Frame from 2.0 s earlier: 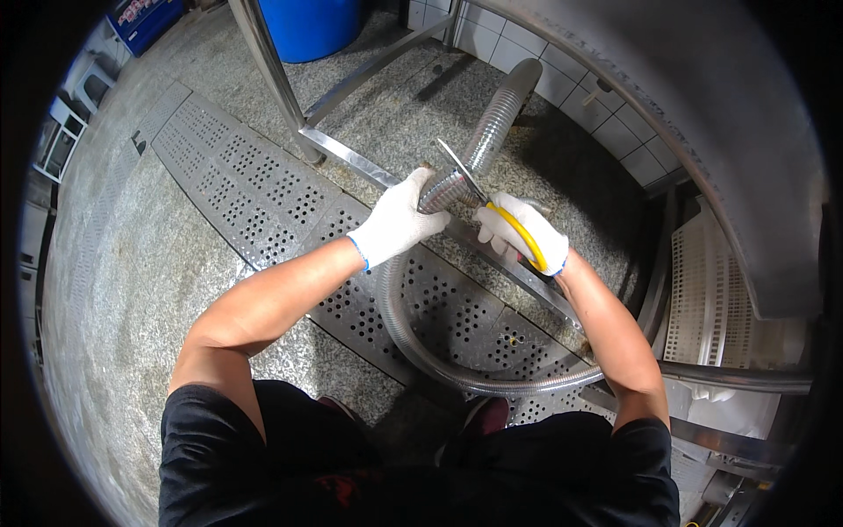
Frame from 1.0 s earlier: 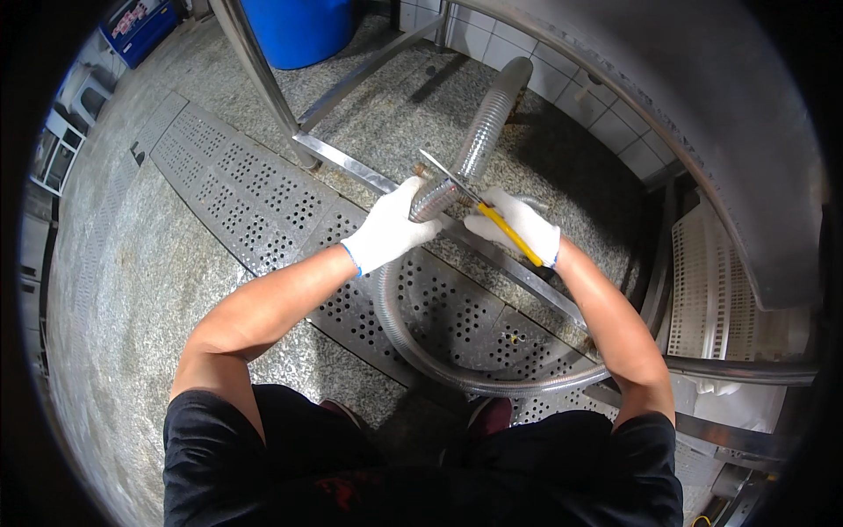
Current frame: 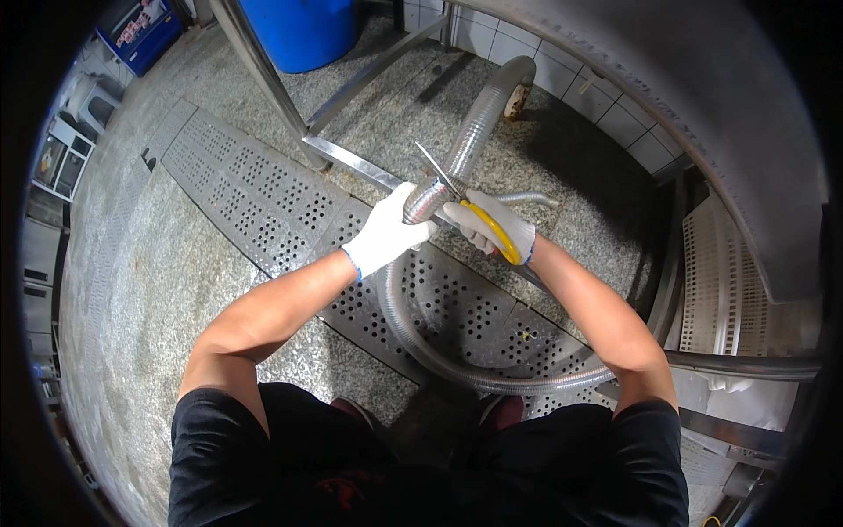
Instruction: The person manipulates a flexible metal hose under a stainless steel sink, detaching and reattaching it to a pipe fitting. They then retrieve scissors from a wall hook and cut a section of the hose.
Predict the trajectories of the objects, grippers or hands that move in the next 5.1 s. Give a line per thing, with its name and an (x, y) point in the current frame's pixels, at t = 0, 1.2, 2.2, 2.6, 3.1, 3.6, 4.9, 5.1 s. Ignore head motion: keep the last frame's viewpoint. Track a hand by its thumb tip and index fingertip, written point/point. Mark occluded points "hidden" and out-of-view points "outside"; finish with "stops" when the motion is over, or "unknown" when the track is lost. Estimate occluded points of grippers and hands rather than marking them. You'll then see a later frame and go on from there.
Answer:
clear wire-reinforced hose: (420, 206) (419, 205) (420, 204) (421, 202) (416, 198) (418, 199) (348, 139) (329, 100)
scissors with yellow and red handles: (469, 207) (465, 205) (465, 205) (479, 205) (473, 208) (473, 209) (518, 229) (508, 216)
left hand: (434, 228)/(426, 206) (435, 227)/(428, 205) (435, 227)/(430, 201) (434, 225)/(428, 197) (422, 215)/(414, 187) (423, 218)/(413, 192) (402, 126)/(383, 142) (401, 110)/(372, 109)
right hand: (444, 210)/(458, 219) (444, 225)/(456, 216) (460, 215)/(469, 203) (482, 198)/(483, 217) (468, 231)/(481, 212) (454, 217)/(469, 229) (521, 213)/(500, 238) (496, 214)/(494, 232)

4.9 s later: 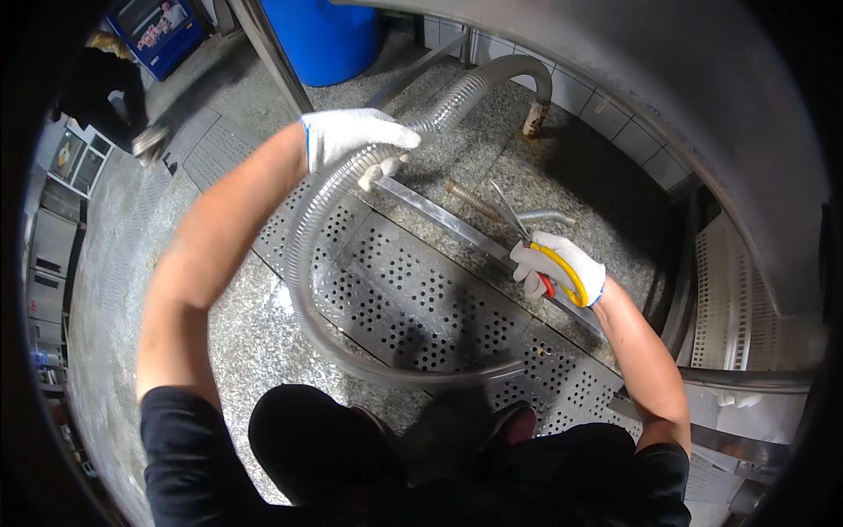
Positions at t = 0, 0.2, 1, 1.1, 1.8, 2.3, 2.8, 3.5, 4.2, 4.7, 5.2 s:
clear wire-reinforced hose: (369, 157) (350, 118) (456, 231) (457, 230) (440, 246) (436, 252) (436, 252) (433, 247) (433, 248) (436, 242) (434, 234)
scissors with yellow and red handles: (532, 246) (522, 234) (540, 261) (547, 255) (499, 246) (481, 245) (479, 244) (476, 236) stops
left hand: (421, 145)/(402, 160) (420, 129)/(391, 127) (459, 256)/(438, 227) (462, 256)/(442, 228) (447, 269)/(427, 246) (441, 274)/(423, 252) (440, 275)/(421, 254) (436, 270)/(419, 249) (433, 267)/(419, 245) (440, 264)/(423, 241) (437, 258)/(422, 232)
right hand: (534, 231)/(514, 255) (510, 232)/(508, 249) (522, 272)/(540, 268) (525, 269)/(544, 264) (482, 259)/(510, 242) (466, 258)/(493, 241) (482, 246)/(492, 240) (485, 235)/(485, 225) (486, 238)/(491, 228) (486, 239)/(492, 226) (476, 249)/(475, 248)

